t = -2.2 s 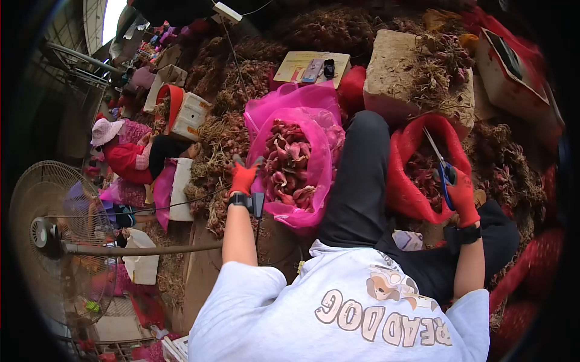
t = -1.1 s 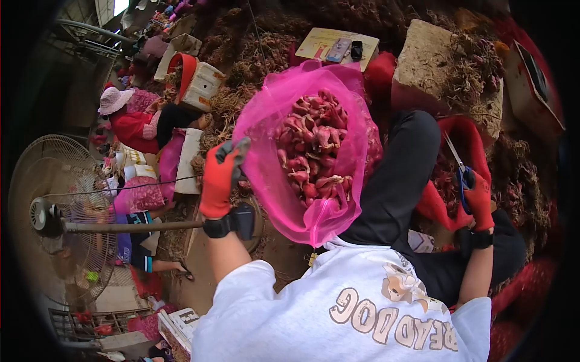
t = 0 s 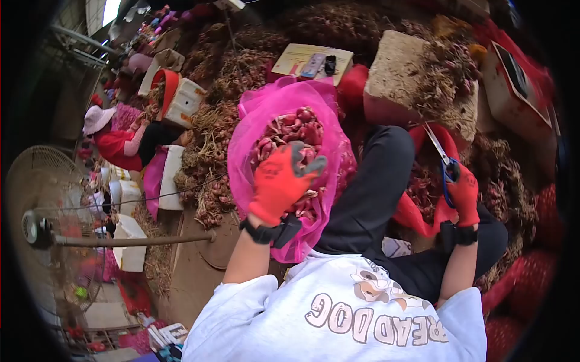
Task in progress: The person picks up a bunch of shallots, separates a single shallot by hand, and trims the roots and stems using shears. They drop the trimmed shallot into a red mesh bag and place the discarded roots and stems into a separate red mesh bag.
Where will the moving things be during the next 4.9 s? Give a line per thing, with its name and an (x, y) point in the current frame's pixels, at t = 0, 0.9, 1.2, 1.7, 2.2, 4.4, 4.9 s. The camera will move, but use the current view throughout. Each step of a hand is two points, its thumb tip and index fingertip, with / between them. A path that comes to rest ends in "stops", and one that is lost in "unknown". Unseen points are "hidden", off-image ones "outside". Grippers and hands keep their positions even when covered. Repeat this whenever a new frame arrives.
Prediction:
blue-handled shears: (446, 163) (488, 164) (494, 162) (501, 168) (486, 174) (465, 220) (435, 211)
bunch of shallots with dry stems: (437, 92) (437, 92) (436, 83) (438, 76) (435, 160) (414, 182) (420, 185)
left hand: (318, 166)/(304, 148) (437, 104)/(437, 103) (450, 103)/(439, 90) (431, 71)/(432, 71) (429, 172)/(435, 168) (412, 167)/(414, 167) (419, 178)/(425, 173)
right hand: (447, 177)/(451, 164) (483, 174)/(494, 173) (490, 175)/(499, 171) (496, 176)/(504, 179) (486, 173)/(478, 169) (461, 228)/(462, 233) (434, 210)/(431, 203)

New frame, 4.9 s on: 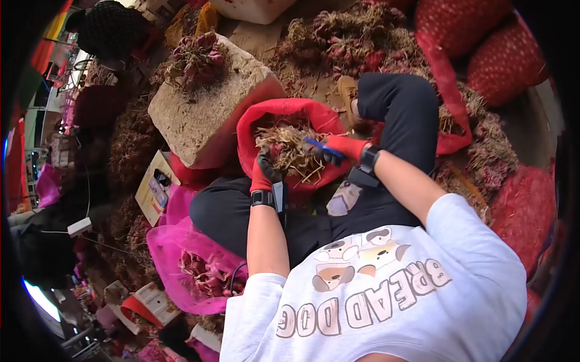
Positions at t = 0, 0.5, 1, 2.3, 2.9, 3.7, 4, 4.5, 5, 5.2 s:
blue-handled shears: (317, 146) (319, 150) (320, 149) (317, 146) (312, 138) (327, 132) (339, 125) (289, 125) (294, 120) (303, 106)
bunch of shallots with dry stems: (288, 150) (295, 146) (292, 139) (296, 135) (291, 149) (301, 159) stops
purple shallot: hidden hidden hidden hidden hidden (259, 145) (265, 142) (289, 146) (295, 145) (284, 140)
left hand: (277, 155)/(276, 144) (285, 171)/(271, 147) (280, 167)/(279, 152) (282, 156)/(282, 147) (273, 158)/(258, 146) (256, 149)/(256, 136) (265, 148)/(264, 139) (284, 156)/(284, 144) (290, 148)/(297, 142) (292, 148)/(293, 137)
right hand: (316, 149)/(308, 148) (316, 151)/(313, 157) (318, 153)/(320, 164) (314, 146)/(325, 168) (311, 136)/(323, 133) (330, 133)/(337, 125) (346, 131)/(354, 117) (293, 136)/(290, 141) (298, 137)/(297, 137) (302, 123)/(298, 127)

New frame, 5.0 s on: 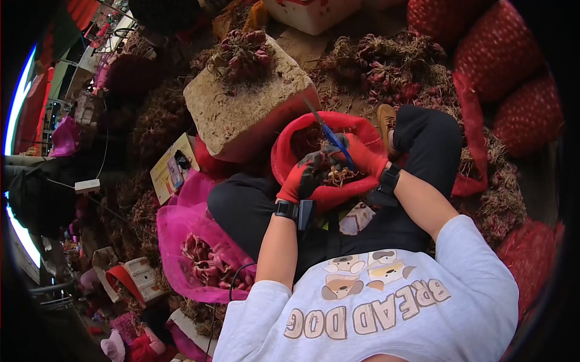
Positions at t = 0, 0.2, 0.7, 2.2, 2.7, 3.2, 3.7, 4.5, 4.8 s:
blue-handled shears: (329, 134) (341, 122) (331, 131) (338, 172) (340, 172) (326, 134) (334, 130) (335, 173) (339, 173)
purple shallot: (324, 157) (315, 150) (307, 155) (310, 152) (304, 151) (321, 151) (321, 161) (303, 154) (308, 155)
left hand: (319, 160)/(326, 155) (321, 160)/(324, 150) (291, 147)/(308, 150) (316, 164)/(319, 159) (298, 155)/(295, 143) (323, 166)/(313, 143) (313, 148)/(329, 154) (297, 149)/(303, 151) (309, 152)/(312, 153)
right hand: (330, 150)/(329, 150) (336, 139)/(332, 141) (333, 146)/(337, 142) (338, 181)/(353, 174) (341, 184)/(352, 179) (323, 151)/(326, 149) (333, 147)/(328, 151) (338, 183)/(347, 180) (338, 185)/(351, 180)

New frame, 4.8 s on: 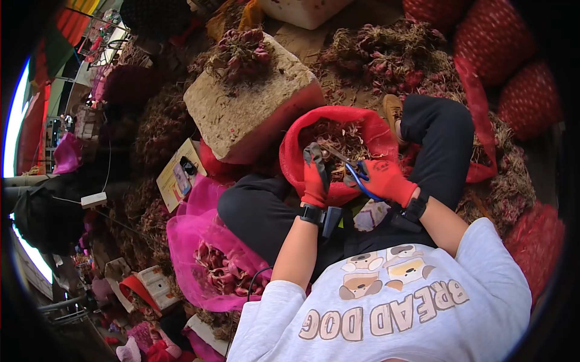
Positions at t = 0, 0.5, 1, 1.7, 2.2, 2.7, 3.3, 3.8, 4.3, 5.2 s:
blue-handled shears: (352, 168) (354, 168) (351, 168) (356, 163) (349, 140) (348, 145) (344, 147) (344, 146) (341, 152) (355, 139)
purple shallot: (318, 152) (321, 151) (314, 152) (318, 147) (332, 160) (335, 149) (328, 153) (335, 150) (330, 153) (338, 149)
left hand: (320, 149)/(322, 150) (315, 147)/(319, 146) (299, 147)/(313, 145) (321, 150)/(316, 139) (323, 153)/(328, 151) (327, 159)/(324, 147) (322, 156)/(331, 155) (332, 158)/(336, 151) (327, 156)/(323, 150) (327, 165)/(308, 150)
right hand: (352, 181)/(365, 175) (357, 176)/(366, 173) (353, 179)/(360, 171) (357, 173)/(361, 171) (345, 154)/(337, 151) (343, 155)/(341, 137) (341, 162)/(337, 139) (339, 162)/(339, 137) (340, 164)/(338, 141) (352, 149)/(343, 131)

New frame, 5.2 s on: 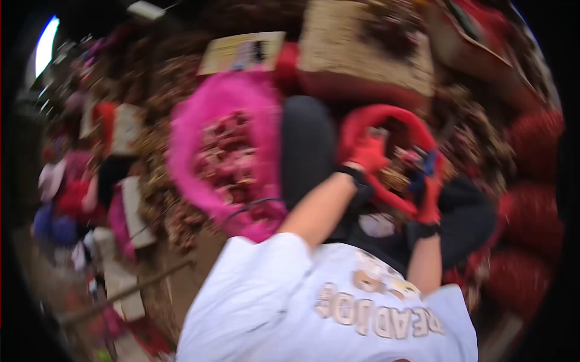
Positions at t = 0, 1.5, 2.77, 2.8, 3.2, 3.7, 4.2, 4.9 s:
blue-handled shears: (428, 166) (441, 162) (431, 160) (428, 161) (444, 162) (439, 157) (440, 164) (438, 158)
purple shallot: (410, 158) (414, 157) (411, 172) (410, 174) (414, 162) (412, 160) stops
left hand: (388, 160)/(385, 136) (388, 143)/(386, 131) (397, 176)/(398, 174) (396, 177)/(396, 176) (400, 157)/(404, 158) (398, 173)/(406, 169) (403, 169)/(407, 161) (403, 157)/(405, 157)
right hand: (421, 169)/(424, 152) (428, 167)/(423, 161) (421, 169)/(415, 164) (418, 170)/(413, 166) (432, 165)/(426, 160) (421, 164)/(421, 158) (429, 168)/(422, 161) (424, 166)/(422, 160)

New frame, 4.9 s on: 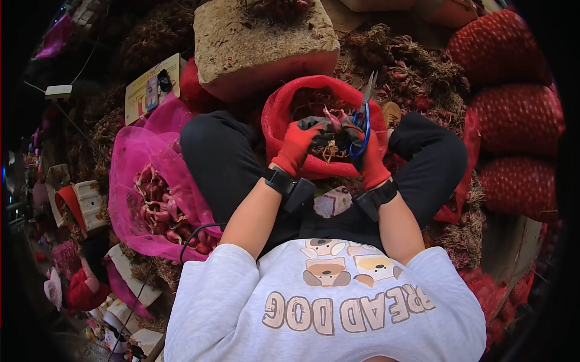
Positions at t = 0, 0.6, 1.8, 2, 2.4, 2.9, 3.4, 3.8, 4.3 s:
blue-handled shears: (363, 111) (360, 114) (364, 114) (364, 116) (363, 113) (359, 107) (369, 106) (353, 121) (348, 120)
left hand: (323, 127)/(327, 125) (324, 132)/(325, 131) (327, 138)/(331, 134) (327, 133)/(330, 129) (326, 128)/(326, 125) (326, 120)/(325, 111) (330, 128)/(329, 116) (342, 140)/(339, 127) (332, 143)/(325, 134)

